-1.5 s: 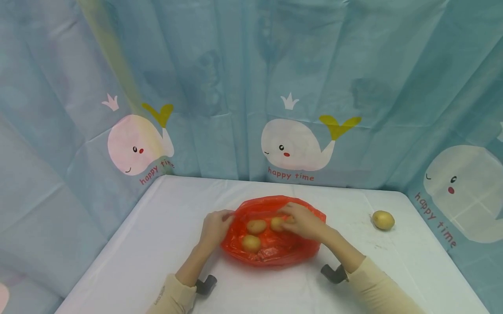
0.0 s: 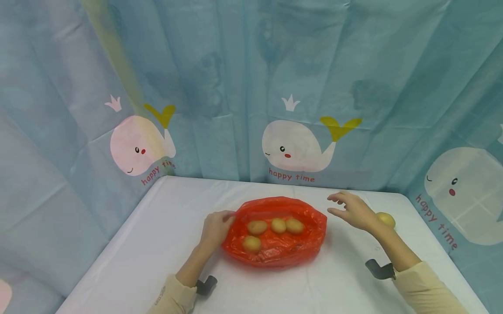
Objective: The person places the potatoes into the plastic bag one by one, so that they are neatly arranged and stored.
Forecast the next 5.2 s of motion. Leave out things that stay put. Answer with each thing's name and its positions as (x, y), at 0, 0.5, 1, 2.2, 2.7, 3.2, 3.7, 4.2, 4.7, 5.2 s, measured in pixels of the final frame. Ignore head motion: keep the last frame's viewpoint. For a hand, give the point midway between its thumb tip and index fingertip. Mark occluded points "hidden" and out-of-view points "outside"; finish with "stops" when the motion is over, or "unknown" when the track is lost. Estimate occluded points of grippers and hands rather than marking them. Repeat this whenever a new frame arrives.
right hand: (325, 207) (332, 205) (341, 205) (363, 213) (370, 214) (378, 217) stops

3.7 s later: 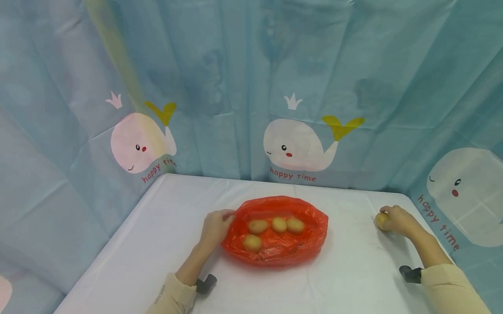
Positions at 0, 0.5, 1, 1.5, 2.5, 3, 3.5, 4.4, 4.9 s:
yellow potato: (384, 222) (384, 221) (384, 221) (384, 222) (386, 222) (383, 221) (380, 217) (374, 211) (372, 211)
right hand: (380, 219) (380, 219) (382, 219) (379, 216) (385, 219) (382, 218) (377, 215) (370, 212) (366, 211)

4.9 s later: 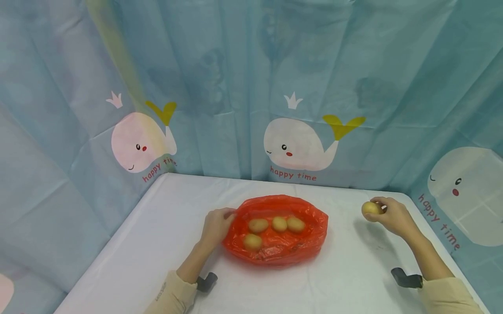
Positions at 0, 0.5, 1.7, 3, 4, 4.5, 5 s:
yellow potato: (372, 210) (370, 211) (355, 207) (328, 208) (300, 215) (287, 225) (282, 229)
right hand: (366, 211) (364, 212) (347, 207) (322, 211) (293, 218) (279, 226) (273, 232)

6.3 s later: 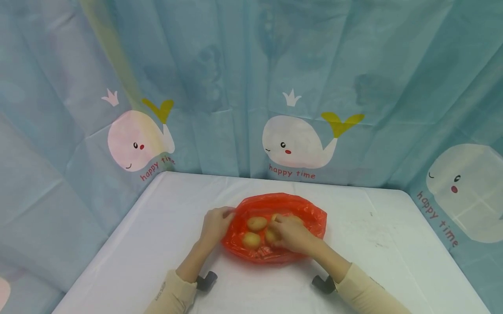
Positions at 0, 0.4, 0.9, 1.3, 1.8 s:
right hand: (263, 239) (263, 238) (268, 236) (275, 232) (284, 223)

